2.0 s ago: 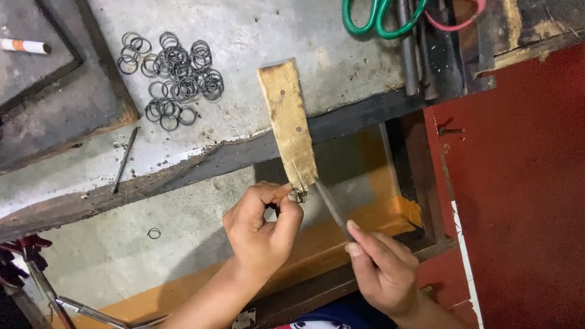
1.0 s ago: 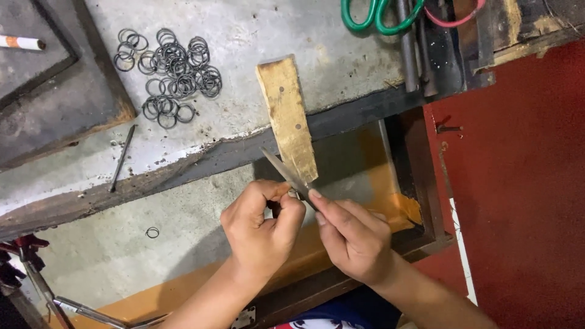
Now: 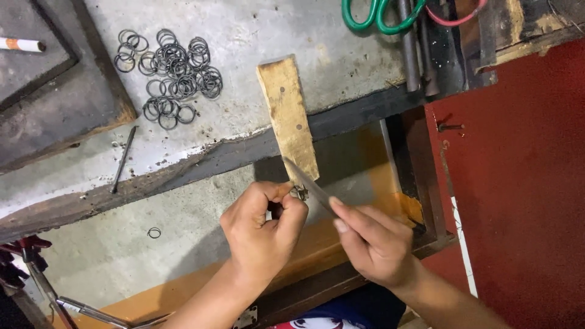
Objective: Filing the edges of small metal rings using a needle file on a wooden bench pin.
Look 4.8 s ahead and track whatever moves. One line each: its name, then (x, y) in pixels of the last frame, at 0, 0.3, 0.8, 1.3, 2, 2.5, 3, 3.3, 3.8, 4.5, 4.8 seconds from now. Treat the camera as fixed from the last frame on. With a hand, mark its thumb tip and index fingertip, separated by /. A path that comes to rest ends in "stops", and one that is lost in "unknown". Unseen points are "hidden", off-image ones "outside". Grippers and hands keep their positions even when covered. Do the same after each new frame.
grey metal hand file: (314, 189) (310, 195) (301, 186) (356, 198) (334, 224) (334, 183) (331, 196) (316, 198) (320, 220) (317, 212) (292, 173)
small dark metal ring: (297, 192) (297, 192) (297, 193) (304, 223) (315, 235) (292, 197) (291, 190) stops
left hand: (285, 194)/(284, 199) (286, 194)/(285, 198) (287, 194)/(285, 200) (297, 221)/(297, 215) (300, 227)/(311, 232) (289, 208)/(282, 194) (291, 197)/(286, 184) (291, 203)/(284, 188) (292, 202)/(284, 189) (294, 200)/(286, 188) (293, 201)/(289, 188)
right hand: (339, 223)/(336, 204) (336, 224)/(332, 208) (330, 217)/(325, 199) (343, 254)/(348, 222) (329, 239)/(329, 224) (345, 223)/(333, 190) (345, 231)/(345, 198) (335, 244)/(333, 211) (345, 265)/(339, 235) (342, 253)/(336, 229) (325, 220)/(313, 189)

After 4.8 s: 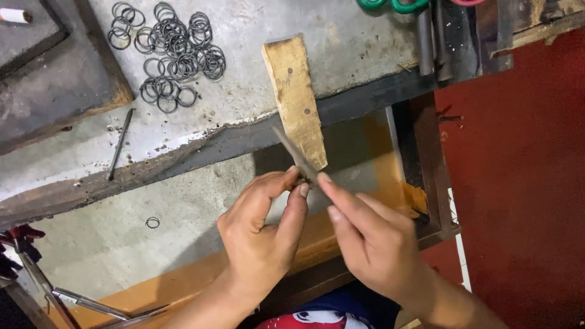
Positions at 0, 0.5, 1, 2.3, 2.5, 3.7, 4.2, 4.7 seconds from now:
grey metal hand file: (300, 161) (296, 153) (301, 153) (332, 197) (331, 196) (337, 210) (325, 195) (325, 196)
small dark metal ring: (301, 180) (301, 179) (303, 179) (300, 182) (297, 180) (312, 176) hidden hidden
left hand: (301, 189)/(297, 177) (302, 188)/(296, 176) (302, 187)/(296, 177) (300, 191)/(297, 178) (300, 191)/(288, 170) (308, 185)/(309, 175) (316, 185)/(311, 171) (313, 185)/(311, 173)
right hand: (333, 210)/(322, 177) (331, 206)/(320, 174) (339, 210)/(328, 177) (357, 242)/(352, 211) (355, 243)/(351, 215) (359, 256)/(356, 228) (348, 238)/(343, 213) (348, 238)/(344, 213)

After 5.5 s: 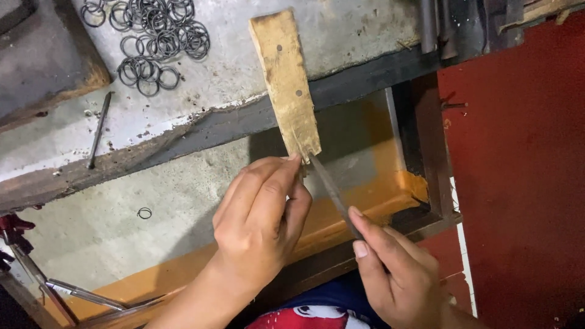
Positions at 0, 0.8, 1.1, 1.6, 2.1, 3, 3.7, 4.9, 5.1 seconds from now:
grey metal hand file: (333, 194) (322, 190) (304, 163) (308, 169) (338, 184) (327, 189) (323, 179) (329, 145) (324, 146)
small dark metal ring: (301, 163) hidden hidden hidden (288, 169) (287, 174) (285, 165) (318, 218) (319, 218)
left hand: (292, 171)/(298, 160) (298, 168)/(298, 160) (296, 171)/(299, 159) (302, 173)/(298, 157) (289, 175)/(283, 158) (283, 186)/(283, 162) (280, 173)/(280, 150) (310, 228)/(305, 232) (312, 224)/(308, 234)
right hand: (361, 244)/(357, 212) (348, 239)/(344, 209) (332, 215)/(324, 182) (333, 219)/(325, 189) (360, 237)/(356, 200) (351, 237)/(341, 202) (346, 226)/(333, 194) (332, 216)/(325, 229) (331, 212)/(324, 225)

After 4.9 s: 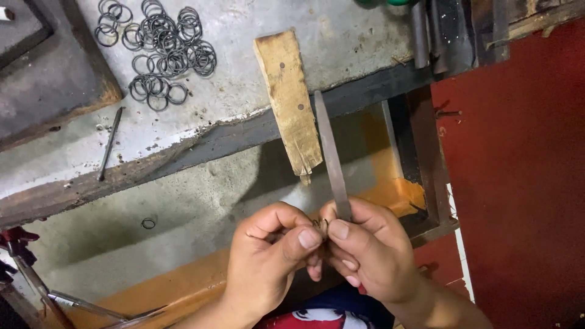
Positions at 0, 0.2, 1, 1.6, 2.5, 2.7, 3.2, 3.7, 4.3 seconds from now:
grey metal hand file: (330, 155) (325, 156) (344, 189) (319, 163) (346, 185) (346, 189) (323, 185) (340, 144) (325, 182)
small dark metal ring: (321, 226) (322, 225) (301, 201) (300, 177) (307, 220) (306, 221) (304, 221) (308, 201) (294, 178)
left hand: (314, 235)/(309, 239) (315, 231)/(311, 241) (297, 201)/(300, 194) (290, 182)/(298, 170) (300, 216)/(306, 211) (303, 217)/(307, 211) (303, 222)/(305, 214) (303, 209)/(294, 196) (295, 187)/(287, 175)
right hand: (334, 223)/(327, 236) (333, 220)/(326, 232) (357, 229)/(331, 200) (339, 215)/(337, 179) (315, 236)/(326, 220) (313, 240)/(327, 222) (317, 223)/(312, 217) (326, 207)/(318, 199) (343, 232)/(343, 197)

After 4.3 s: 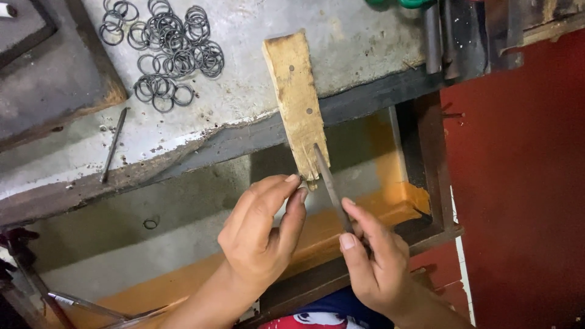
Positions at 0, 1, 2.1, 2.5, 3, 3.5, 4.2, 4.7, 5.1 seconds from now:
grey metal hand file: (331, 187) (323, 193) (331, 196) (328, 202) (330, 205) (327, 196) (318, 182) (311, 171) (326, 174)
left hand: (302, 193)/(294, 181) (314, 195)/(306, 191) (309, 192)/(307, 190) (310, 196)/(312, 189) (305, 196)/(310, 186) (304, 197)/(311, 189) (309, 196)/(313, 188) (309, 193)/(314, 188) (300, 193)/(287, 182)
right hand: (348, 238)/(349, 203) (346, 242)/(343, 214) (360, 250)/(355, 220) (360, 252)/(351, 223) (365, 257)/(354, 228) (362, 250)/(352, 221) (346, 233)/(337, 204) (343, 224)/(334, 196) (356, 235)/(348, 195)

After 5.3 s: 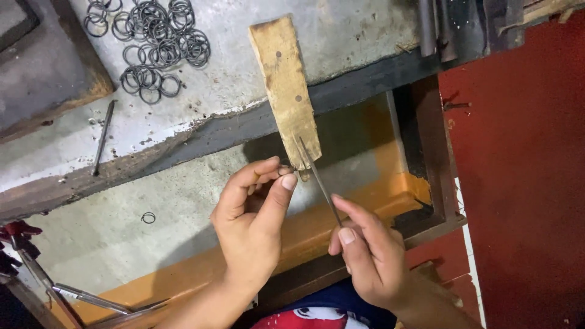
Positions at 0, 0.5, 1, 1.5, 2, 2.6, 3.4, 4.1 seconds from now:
grey metal hand file: (321, 183) (318, 190) (319, 195) (317, 193) (319, 194) (326, 197) (293, 154) (302, 156)
left hand: (289, 181)/(276, 164) (291, 184)/(276, 166) (296, 184)/(285, 171) stops
right hand: (345, 235)/(335, 199) (343, 239)/(334, 206) (348, 242)/(336, 209) (345, 239)/(334, 208) (345, 240)/(334, 208) (348, 237)/(340, 207) (328, 208)/(317, 175) (336, 213)/(326, 180)

